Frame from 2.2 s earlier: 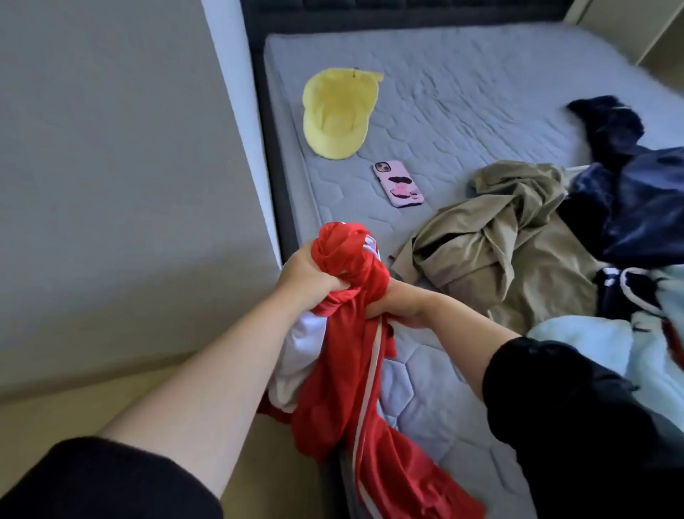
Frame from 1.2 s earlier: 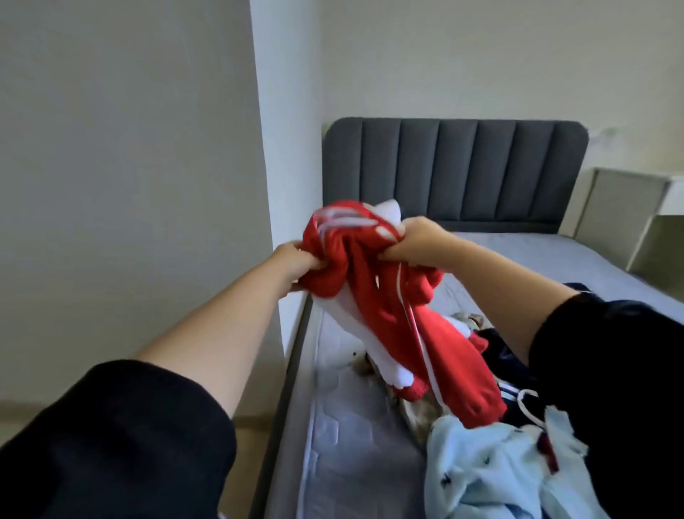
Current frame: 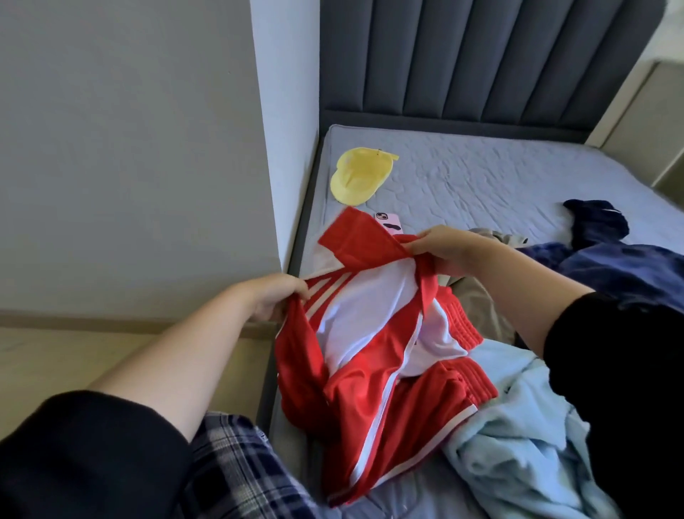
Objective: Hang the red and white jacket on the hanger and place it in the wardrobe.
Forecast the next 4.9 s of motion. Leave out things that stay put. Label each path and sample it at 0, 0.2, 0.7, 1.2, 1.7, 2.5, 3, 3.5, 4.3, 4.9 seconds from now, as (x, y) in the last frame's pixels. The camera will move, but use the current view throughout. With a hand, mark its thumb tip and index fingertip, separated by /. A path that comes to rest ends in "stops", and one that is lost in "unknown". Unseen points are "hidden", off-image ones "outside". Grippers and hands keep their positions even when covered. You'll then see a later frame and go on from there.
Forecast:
red and white jacket: (374, 358) (372, 359) (376, 358) (379, 302) (408, 57) (257, 49) (332, 81) (380, 247) (364, 344) (366, 349)
left hand: (310, 300)/(311, 297) (349, 282)/(319, 231) (314, 248)/(308, 255) (294, 130)/(306, 145) outside outside outside (278, 125)/(315, 94) (299, 314)/(298, 298) (313, 309)/(293, 298)
right hand: (392, 255)/(391, 254) (369, 242)/(367, 243) (413, 264)/(411, 262) (415, 124)/(418, 144) unknown

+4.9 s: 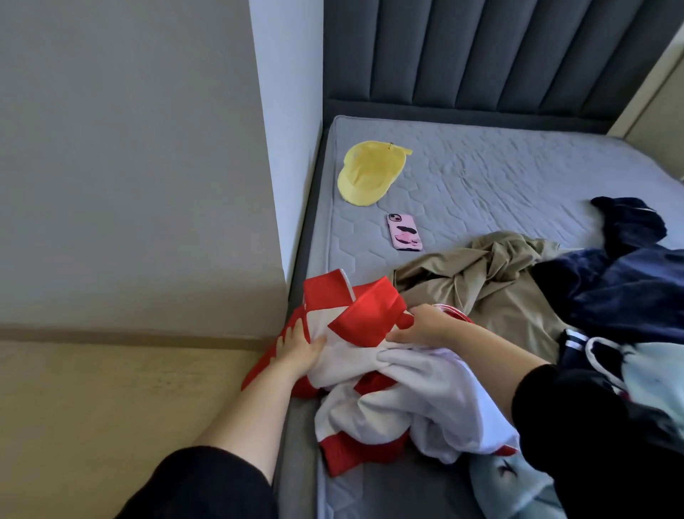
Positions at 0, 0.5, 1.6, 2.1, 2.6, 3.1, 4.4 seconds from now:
red and white jacket: (385, 380) (397, 358) (426, 348) hidden hidden (493, 349) (429, 440)
left hand: (323, 331)/(299, 317) (336, 315)/(311, 299) (351, 260)/(355, 252) unknown
right hand: (385, 336)/(406, 336) (409, 270)/(406, 269) (480, 228)/(480, 247) unknown

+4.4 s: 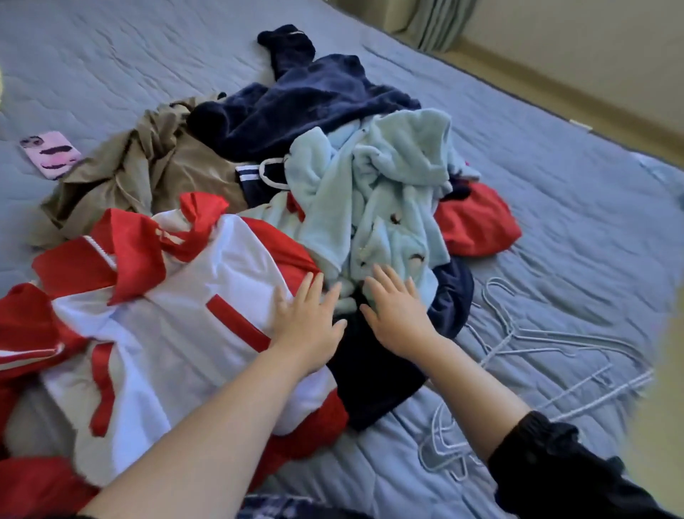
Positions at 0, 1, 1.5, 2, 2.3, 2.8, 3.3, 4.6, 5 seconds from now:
red and white jacket: (171, 337) (171, 337) (171, 337) (171, 337) (171, 337) (171, 337) (171, 337) (202, 331) (194, 331)
white wire hanger: (534, 364) (532, 355) (523, 290) (449, 264) (406, 234) (334, 218) (355, 189) outside outside
white wire hanger: (529, 380) (529, 380) (529, 380) (563, 320) (545, 272) (443, 324) (459, 339) hidden hidden
white wire hanger: (545, 391) (545, 391) (545, 391) (545, 391) (545, 333) (454, 335) (445, 331) hidden hidden
left hand: (345, 315)/(337, 275) (393, 349)/(396, 304) (429, 295)/(440, 313) (326, 266)/(324, 291) (292, 255)/(297, 281) (246, 254)/(251, 275) (262, 228)/(272, 252) (59, 258)/(52, 243) (69, 297)/(58, 296)
right hand: (362, 303)/(365, 273) (501, 297)/(495, 294) (477, 226)/(471, 223) (400, 219)/(400, 202) (413, 190)/(411, 176) (411, 224)/(447, 204) (429, 215)/(449, 176) (91, 149)/(94, 163) (43, 120)/(89, 164)

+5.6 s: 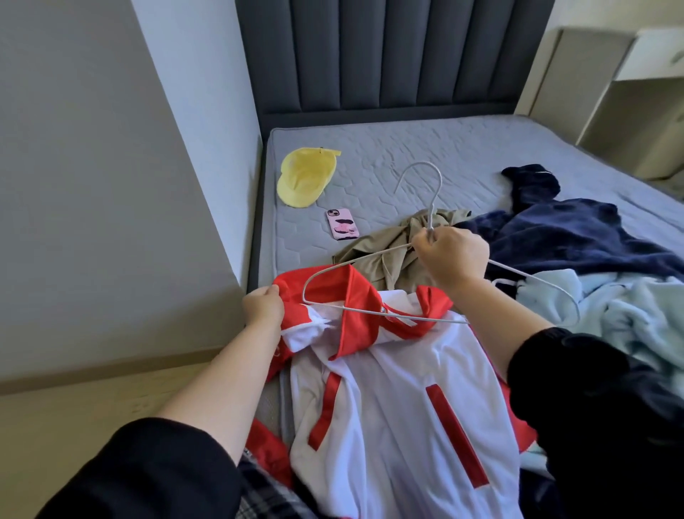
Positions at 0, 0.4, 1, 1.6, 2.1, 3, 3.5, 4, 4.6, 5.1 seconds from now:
red and white jacket: (385, 396) (382, 382) (346, 354) (51, 227) outside outside outside outside outside outside
white wire hanger: (427, 280) (408, 277) (373, 242) outside hidden outside outside outside outside outside
left hand: (275, 286)/(281, 289) (329, 237)/(338, 240) (297, 207)/(295, 206) outside unknown
right hand: (427, 232)/(438, 259) (392, 234)/(411, 260) (357, 181)/(387, 210) outside outside outside outside outside outside outside

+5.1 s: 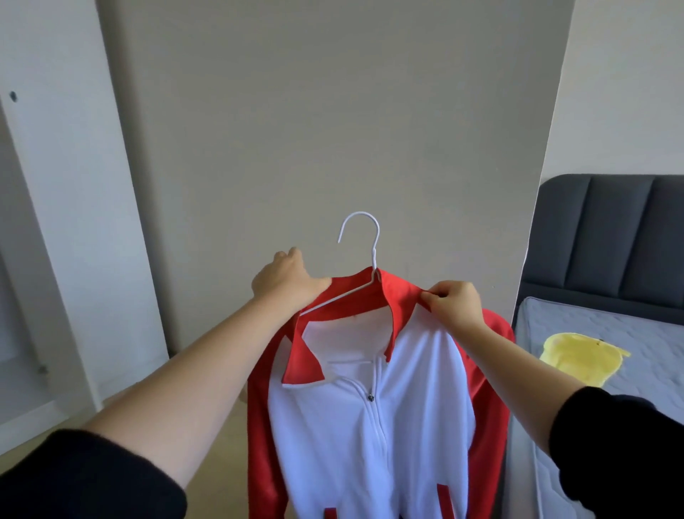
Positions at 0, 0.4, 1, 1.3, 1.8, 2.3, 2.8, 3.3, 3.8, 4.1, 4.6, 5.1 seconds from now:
red and white jacket: (372, 407) (374, 408) (373, 415) (373, 412) (358, 418) (361, 417) (409, 411) (610, 335) outside outside outside outside
white wire hanger: (371, 284) (378, 282) (389, 285) (392, 280) (383, 288) (383, 284) (426, 271) outside outside outside (625, 467) (625, 467)
left hand: (326, 275)/(299, 272) (328, 279)/(332, 287) (338, 298)/(322, 316) (341, 289)/(331, 302) (321, 294)/(318, 297) (323, 288)/(314, 299) (345, 287)/(335, 298) (501, 97)/(466, 108) (661, 224)/(621, 228) (584, 413)/(575, 415) (592, 508)/(577, 466) outside
right hand: (419, 295)/(422, 303) (425, 298)/(426, 305) (437, 304)/(435, 308) (413, 278)/(424, 275) (436, 292)/(427, 294) (420, 294)/(413, 296) (469, 277)/(463, 279) outside outside outside outside/(681, 508) outside

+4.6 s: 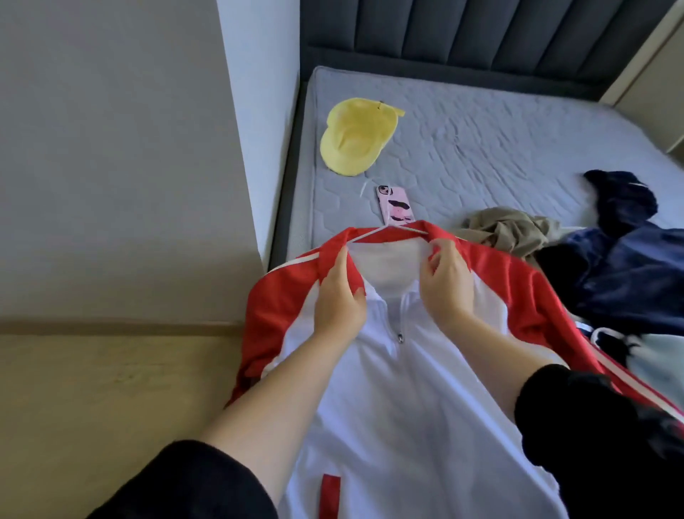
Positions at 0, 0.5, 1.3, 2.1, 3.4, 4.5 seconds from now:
red and white jacket: (406, 369) (404, 383) (407, 383) (408, 381) (402, 375) hidden
left hand: (355, 291)/(344, 252) (366, 381)/(356, 340) (369, 357)/(360, 321) (395, 361)/(385, 374) (395, 353)/(381, 376) unknown
right hand: (429, 265)/(427, 256) (396, 351)/(406, 350) (413, 343)/(412, 349) (429, 332)/(421, 333) (432, 248)/(443, 251) unknown

